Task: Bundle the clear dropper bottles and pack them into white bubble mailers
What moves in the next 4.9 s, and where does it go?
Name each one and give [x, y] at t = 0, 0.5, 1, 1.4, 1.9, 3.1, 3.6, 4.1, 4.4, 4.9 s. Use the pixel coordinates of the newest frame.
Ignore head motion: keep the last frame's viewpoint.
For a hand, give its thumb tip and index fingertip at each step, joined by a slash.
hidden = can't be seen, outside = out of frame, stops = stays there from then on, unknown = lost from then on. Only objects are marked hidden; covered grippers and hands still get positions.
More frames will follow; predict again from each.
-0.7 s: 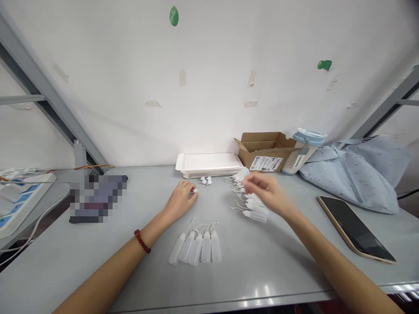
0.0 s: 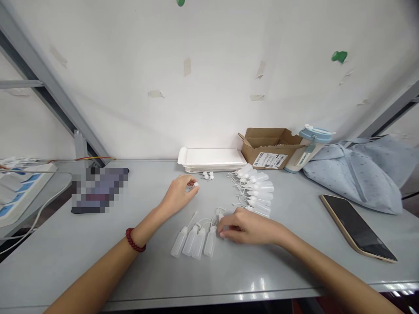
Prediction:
clear dropper bottle: [221, 232] [225, 208] [221, 209] [223, 202] [221, 197] [224, 198] [224, 196] [225, 194] [226, 198] [223, 201]
small white nozzle cap: [196, 184] [211, 194] [212, 200] [215, 200] [213, 195] [214, 196] [215, 195] [215, 195] [216, 198] [217, 201]
left hand: [198, 186]/[198, 185] [214, 195]/[218, 195] [215, 200]/[219, 208] [216, 200]/[215, 210] [214, 191]/[214, 204] [220, 196]/[220, 201] [218, 192]/[215, 210] [216, 193]/[214, 209] [218, 200]/[217, 205] [219, 194]/[206, 210]
right hand: [225, 233]/[222, 240] [225, 212]/[220, 215] [233, 224]/[227, 227] [233, 203]/[233, 209] [231, 198]/[229, 204] [234, 192]/[231, 199] [231, 200]/[225, 195] [233, 195]/[227, 192] [234, 195]/[229, 199] [228, 205]/[219, 197]

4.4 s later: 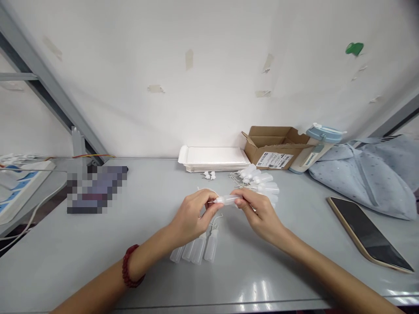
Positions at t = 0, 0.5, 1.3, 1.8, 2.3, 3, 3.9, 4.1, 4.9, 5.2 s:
clear dropper bottle: [228, 201] [225, 204] [230, 208] [264, 169] [264, 171] [264, 174] hidden hidden hidden hidden
clear dropper bottle: [211, 247] [211, 247] [211, 247] [211, 247] [211, 247] [211, 247] [214, 251] [216, 248] [216, 242] [217, 231]
small white nozzle cap: [218, 201] [219, 204] [221, 210] hidden hidden hidden hidden hidden hidden hidden
small white nozzle cap: hidden hidden hidden hidden hidden [210, 176] [204, 177] [205, 187] [208, 219] [207, 215]
left hand: [220, 203]/[219, 208] [221, 196]/[207, 213] [226, 212]/[218, 224] [213, 200]/[205, 213] [212, 201]/[205, 214] [212, 178]/[212, 176] [205, 179]/[204, 180] [210, 190]/[212, 192] [209, 225]/[218, 234] [212, 218]/[214, 231]
right hand: [237, 198]/[231, 202] [231, 209]/[221, 200] [236, 200]/[226, 210] [267, 167]/[262, 165] [266, 169]/[265, 165] [230, 218]/[226, 222] [216, 260]/[213, 260] [216, 262]/[214, 262] [217, 250]/[214, 250] [219, 243]/[221, 242]

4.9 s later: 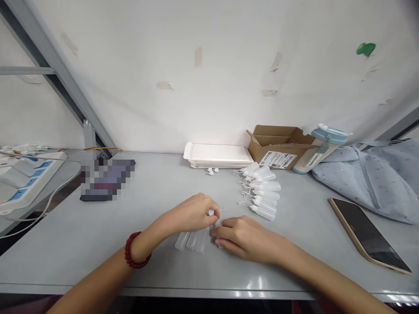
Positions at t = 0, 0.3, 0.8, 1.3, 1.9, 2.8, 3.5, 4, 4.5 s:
clear dropper bottle: [218, 234] [219, 224] [223, 213] [231, 198] [229, 198] [234, 196] [233, 199] [238, 204] [240, 200]
small white nozzle cap: [211, 212] [211, 208] [212, 202] [211, 193] [209, 191] [203, 185] [220, 193] [224, 197] [227, 195]
left hand: [212, 217]/[221, 226] [215, 211]/[217, 223] [220, 205]/[223, 213] [226, 193]/[228, 199] [229, 194]/[225, 196] [217, 188]/[215, 182] [228, 198]/[227, 197] [232, 203]/[233, 199] [231, 197]/[228, 203]
right hand: [219, 241]/[216, 241] [221, 234]/[223, 234] [227, 218]/[224, 218] [237, 201]/[226, 199] [235, 202]/[226, 202] [233, 200]/[231, 190] [235, 197]/[226, 196] [236, 196]/[233, 194] [238, 189]/[235, 192]

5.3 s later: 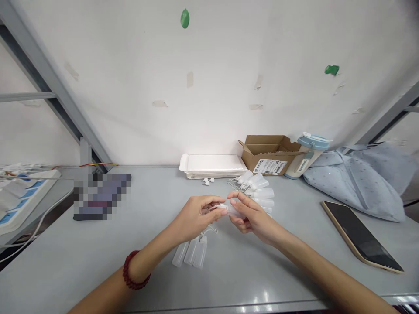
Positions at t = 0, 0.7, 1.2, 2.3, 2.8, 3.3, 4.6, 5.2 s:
clear dropper bottle: [234, 208] [230, 205] [228, 208] [231, 208] [233, 213] [230, 214] [260, 181] [260, 182]
small white nozzle cap: [222, 206] hidden hidden [223, 212] [223, 215] [224, 219] hidden hidden
left hand: [226, 212]/[229, 207] [222, 203]/[222, 214] [223, 203]/[215, 221] [223, 215]/[220, 223] [232, 216]/[221, 233] [224, 221]/[220, 231] [206, 196]/[207, 192] [208, 189]/[211, 190]
right hand: [231, 200]/[230, 203] [230, 206]/[229, 204] [229, 205]/[230, 206] [233, 199]/[234, 209] [233, 200]/[235, 213] [229, 202]/[236, 213] [265, 181]/[266, 183] [241, 198]/[240, 201]

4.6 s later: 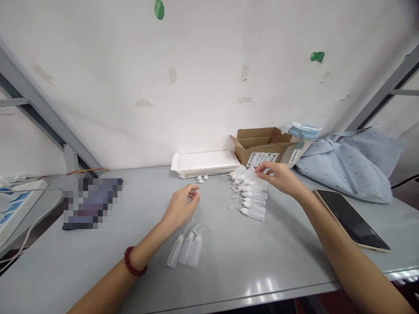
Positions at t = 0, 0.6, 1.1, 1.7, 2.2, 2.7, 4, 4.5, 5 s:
clear dropper bottle: [194, 252] [194, 252] [194, 252] [203, 249] [212, 220] [210, 212] [215, 206] [211, 207] [212, 204]
small white nozzle cap: hidden hidden [200, 186] [197, 192] [193, 198] [205, 195] [207, 197] [208, 199] [209, 201]
thin white cap tether: hidden hidden [203, 229] [201, 225] [200, 221] [199, 219] [201, 216] [199, 220] [200, 213]
left hand: [198, 193]/[200, 190] [201, 186]/[205, 187] [197, 192]/[201, 192] [199, 193]/[205, 196] [196, 192]/[195, 193] [206, 193]/[207, 196] [210, 199]/[211, 195] [209, 198]/[203, 217] [211, 198]/[209, 216]
right hand: [257, 174]/[258, 176] [232, 193]/[232, 195] [203, 268]/[195, 256] [205, 271]/[204, 263] [215, 234]/[216, 233] [215, 226]/[210, 221] [221, 201]/[223, 204] [221, 209]/[219, 213] [226, 200]/[222, 209]

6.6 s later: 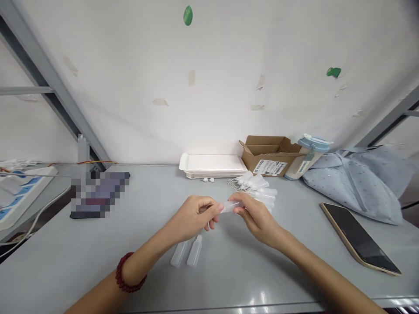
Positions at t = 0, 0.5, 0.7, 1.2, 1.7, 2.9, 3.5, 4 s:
clear dropper bottle: [230, 206] [230, 206] [226, 220] [230, 203] [231, 207] [259, 181] [264, 186] hidden
small white nozzle cap: [217, 214] [217, 220] [217, 222] [220, 204] [220, 207] hidden hidden hidden
thin white cap tether: hidden hidden hidden [213, 215] [208, 205] [207, 220] [207, 220] [209, 223]
left hand: [224, 205]/[219, 222] [225, 205]/[221, 223] [218, 212]/[215, 222] [227, 209]/[225, 217] [224, 204]/[223, 225] [203, 193]/[206, 196] [201, 183]/[206, 179] [212, 216]/[211, 218]
right hand: [237, 205]/[229, 204] [237, 207]/[232, 205] [235, 210]/[230, 222] [240, 203]/[233, 200] [238, 212]/[231, 205] [264, 179]/[259, 176] [256, 183]/[251, 183] [215, 256]/[208, 250]

